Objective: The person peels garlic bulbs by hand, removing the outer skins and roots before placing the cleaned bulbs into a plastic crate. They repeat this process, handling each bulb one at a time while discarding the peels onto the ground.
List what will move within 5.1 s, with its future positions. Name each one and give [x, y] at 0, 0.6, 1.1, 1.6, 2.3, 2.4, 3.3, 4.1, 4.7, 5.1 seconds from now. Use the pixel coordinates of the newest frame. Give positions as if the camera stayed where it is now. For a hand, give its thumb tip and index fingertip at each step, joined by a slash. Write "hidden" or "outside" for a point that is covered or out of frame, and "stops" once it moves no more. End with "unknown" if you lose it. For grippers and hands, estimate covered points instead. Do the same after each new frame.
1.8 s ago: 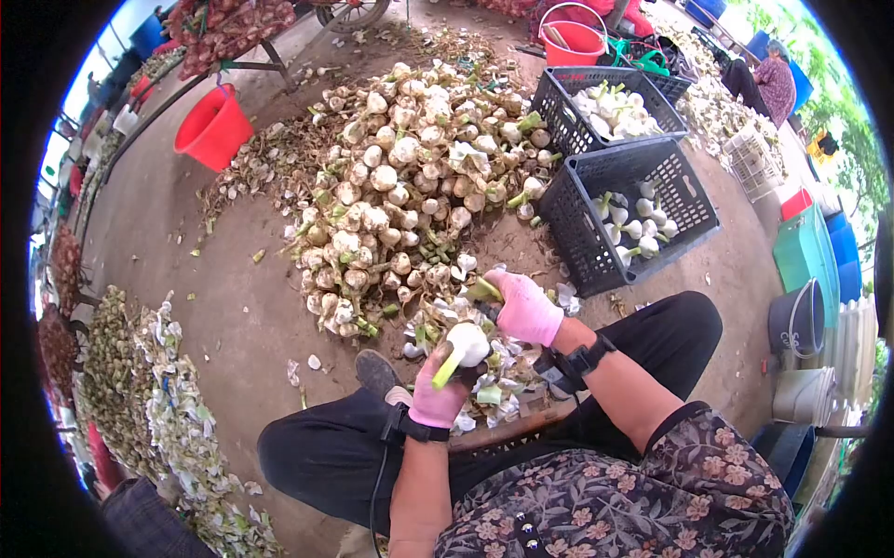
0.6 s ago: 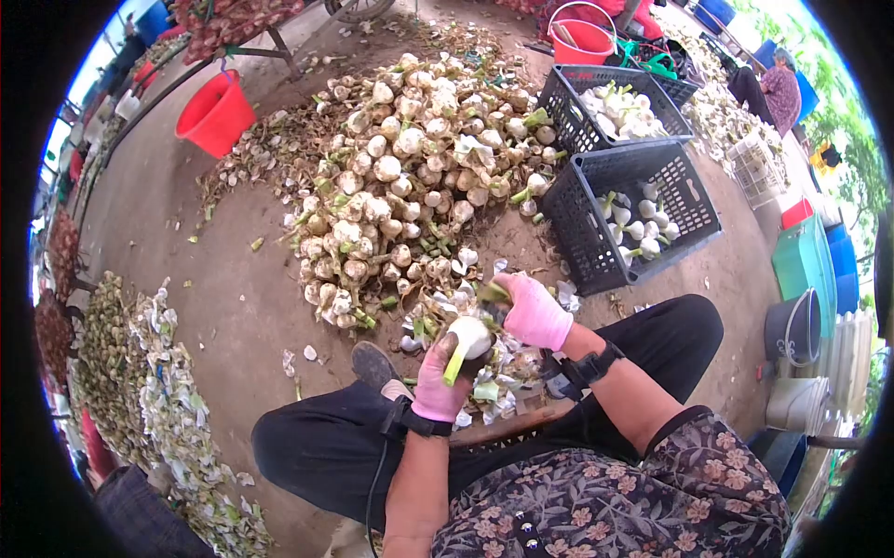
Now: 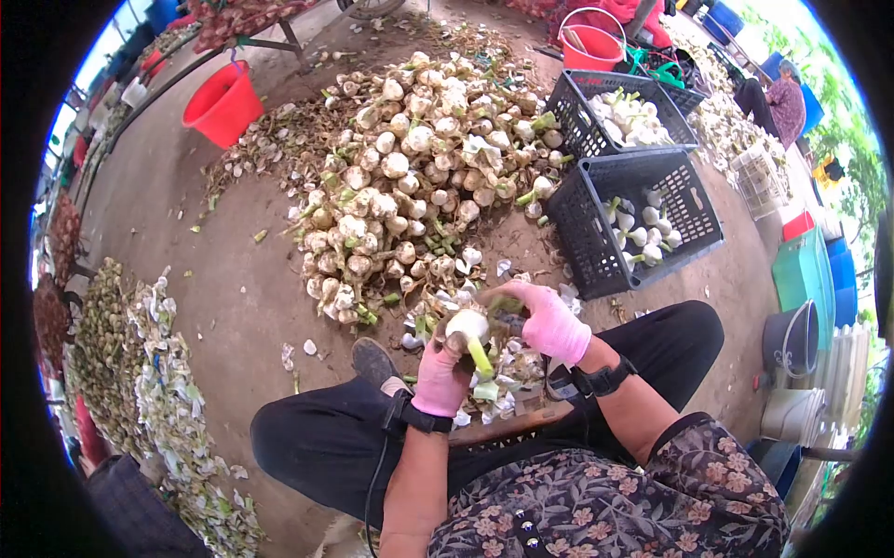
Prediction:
large garlic bulb with long green stem: [467, 329] [471, 342] [478, 359] [491, 359] [480, 364] [482, 365] [478, 352] [482, 345] [475, 332] [471, 329]
small knife: [506, 307] [503, 334] [497, 359] [511, 320] [500, 367] [501, 374] [495, 362] [516, 323] [495, 320] [501, 319]
left hand: [453, 337]/[462, 313] [490, 354]/[469, 321] [493, 370]/[481, 343] [505, 376]/[495, 346] [500, 380]/[483, 351] [502, 383]/[484, 355] [499, 368]/[481, 344] [490, 349]/[476, 335] [500, 349]/[463, 315] [493, 348]/[462, 317]
right hand: [501, 327]/[488, 297] [516, 330]/[483, 314] [515, 357]/[502, 348] [522, 320]/[516, 312] [516, 364]/[494, 356] [516, 366]/[497, 359] [499, 356]/[483, 341] [520, 337]/[495, 315] [477, 317]/[482, 306] [487, 323]/[492, 312]

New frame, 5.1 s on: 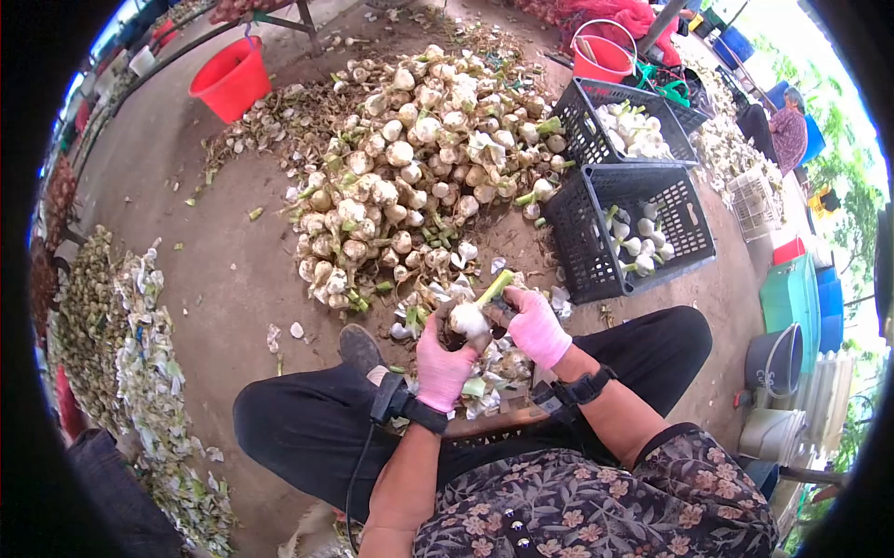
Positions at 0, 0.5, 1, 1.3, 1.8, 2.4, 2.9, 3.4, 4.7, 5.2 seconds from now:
large garlic bulb with long green stem: [468, 319] [460, 323] [485, 327] [480, 324] [489, 341] [474, 333] [475, 341] [474, 337] [581, 197] hidden
small knife: [499, 311] [511, 326] [517, 287] [517, 315] [503, 314] [499, 335] [494, 344] [494, 339] hidden hidden
left hand: [489, 339]/[459, 306] [480, 336]/[457, 307] [492, 349]/[481, 311] [492, 340]/[477, 307] [479, 347]/[487, 320] [487, 344]/[477, 313] [490, 354]/[480, 324] [491, 351]/[466, 299] [466, 335]/[448, 310] [476, 323]/[466, 306]
right hand: [485, 314]/[490, 304] [501, 324]/[493, 309] [524, 298]/[509, 258] [515, 316]/[497, 303] [508, 310]/[505, 300] [517, 330]/[485, 318] [506, 335]/[494, 326] [503, 331]/[482, 314] [570, 222]/[569, 209] [474, 254]/[459, 238]

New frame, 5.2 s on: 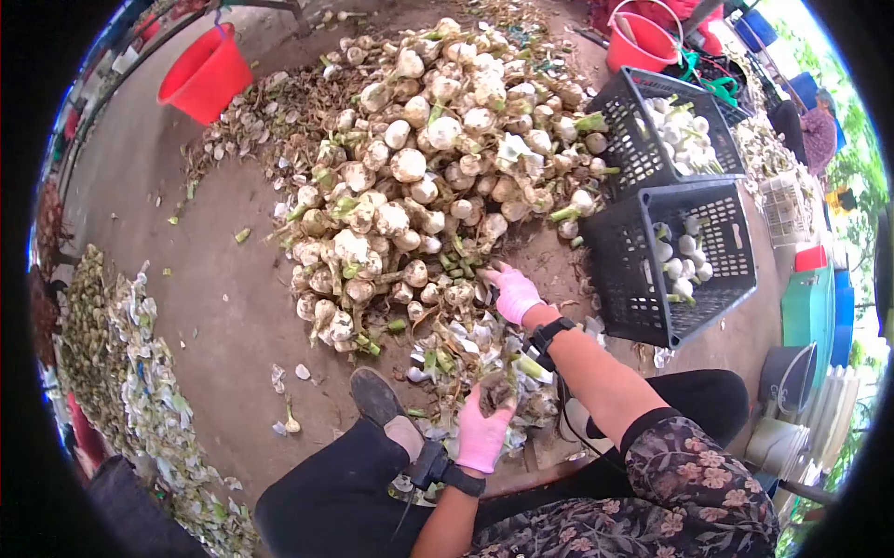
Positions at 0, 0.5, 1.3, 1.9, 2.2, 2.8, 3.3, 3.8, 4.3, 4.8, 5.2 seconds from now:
small knife: hidden hidden [500, 302] [500, 392] [512, 409] [514, 412] [510, 404] [522, 408] [561, 404] [541, 432] [529, 394]
small white garlic bulb: [489, 280] [629, 155] hidden hidden hidden hidden hidden hidden hidden hidden hidden
garlic bulb with short stem: [493, 226] [493, 226] [475, 313] [472, 406] [477, 410] [482, 417] [468, 399] [484, 419] [517, 434] [502, 436] [513, 432]
left hand: [511, 402]/[498, 377] [508, 401]/[498, 378] [482, 387]/[447, 357] [501, 424]/[458, 394] [505, 428]/[463, 394] [513, 440]/[470, 400] [463, 418]/[449, 390] [516, 439]/[486, 405] [535, 459]/[512, 410] [495, 445]/[502, 410] [492, 436]/[518, 418]
right hand: [503, 293]/[485, 272] [631, 178]/[614, 165] [488, 301]/[480, 283] [481, 391]/[476, 367] [490, 412]/[482, 381] [495, 419]/[488, 388] [524, 405]/[499, 379] [530, 406]/[521, 376] [549, 417]/[536, 380] [548, 428]/[527, 419] [532, 398]/[526, 384]

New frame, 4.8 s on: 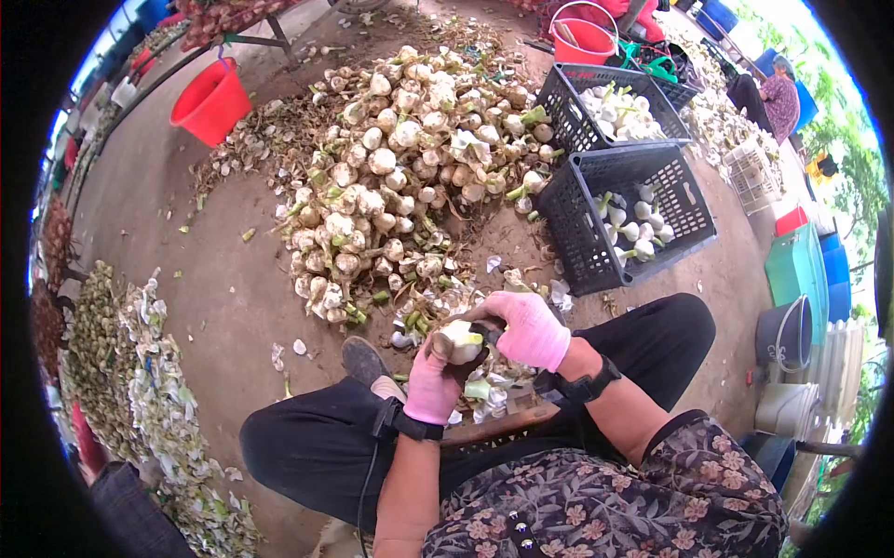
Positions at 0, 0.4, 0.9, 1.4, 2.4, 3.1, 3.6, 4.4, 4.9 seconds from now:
small knife: [487, 331] [485, 320] [494, 321] [494, 323] hidden [469, 297] [461, 317] [480, 307] [480, 317]
garlic bulb with short stem: [457, 342] [474, 354] [464, 339] [461, 340] hidden hidden hidden hidden hidden
garlic bulb with green stem: [432, 264] [432, 264] [432, 264] [432, 264] [432, 264] [445, 308] [448, 328] [449, 322] [435, 326]
left hand: [447, 343]/[457, 323] [447, 341]/[473, 333] [483, 358]/[465, 327] [485, 361]/[457, 327] [468, 333]/[461, 319] [445, 325]/[412, 296] [450, 353]/[425, 317] [449, 338]/[435, 311] [437, 330]/[426, 315]
right hand: [494, 327]/[473, 317] [488, 322]/[482, 312] [476, 332]/[466, 311] [500, 328]/[487, 319] [453, 259]/[442, 245] [456, 294]/[439, 293] [449, 311]/[445, 295] [486, 316]/[469, 289] [472, 323]/[465, 302]

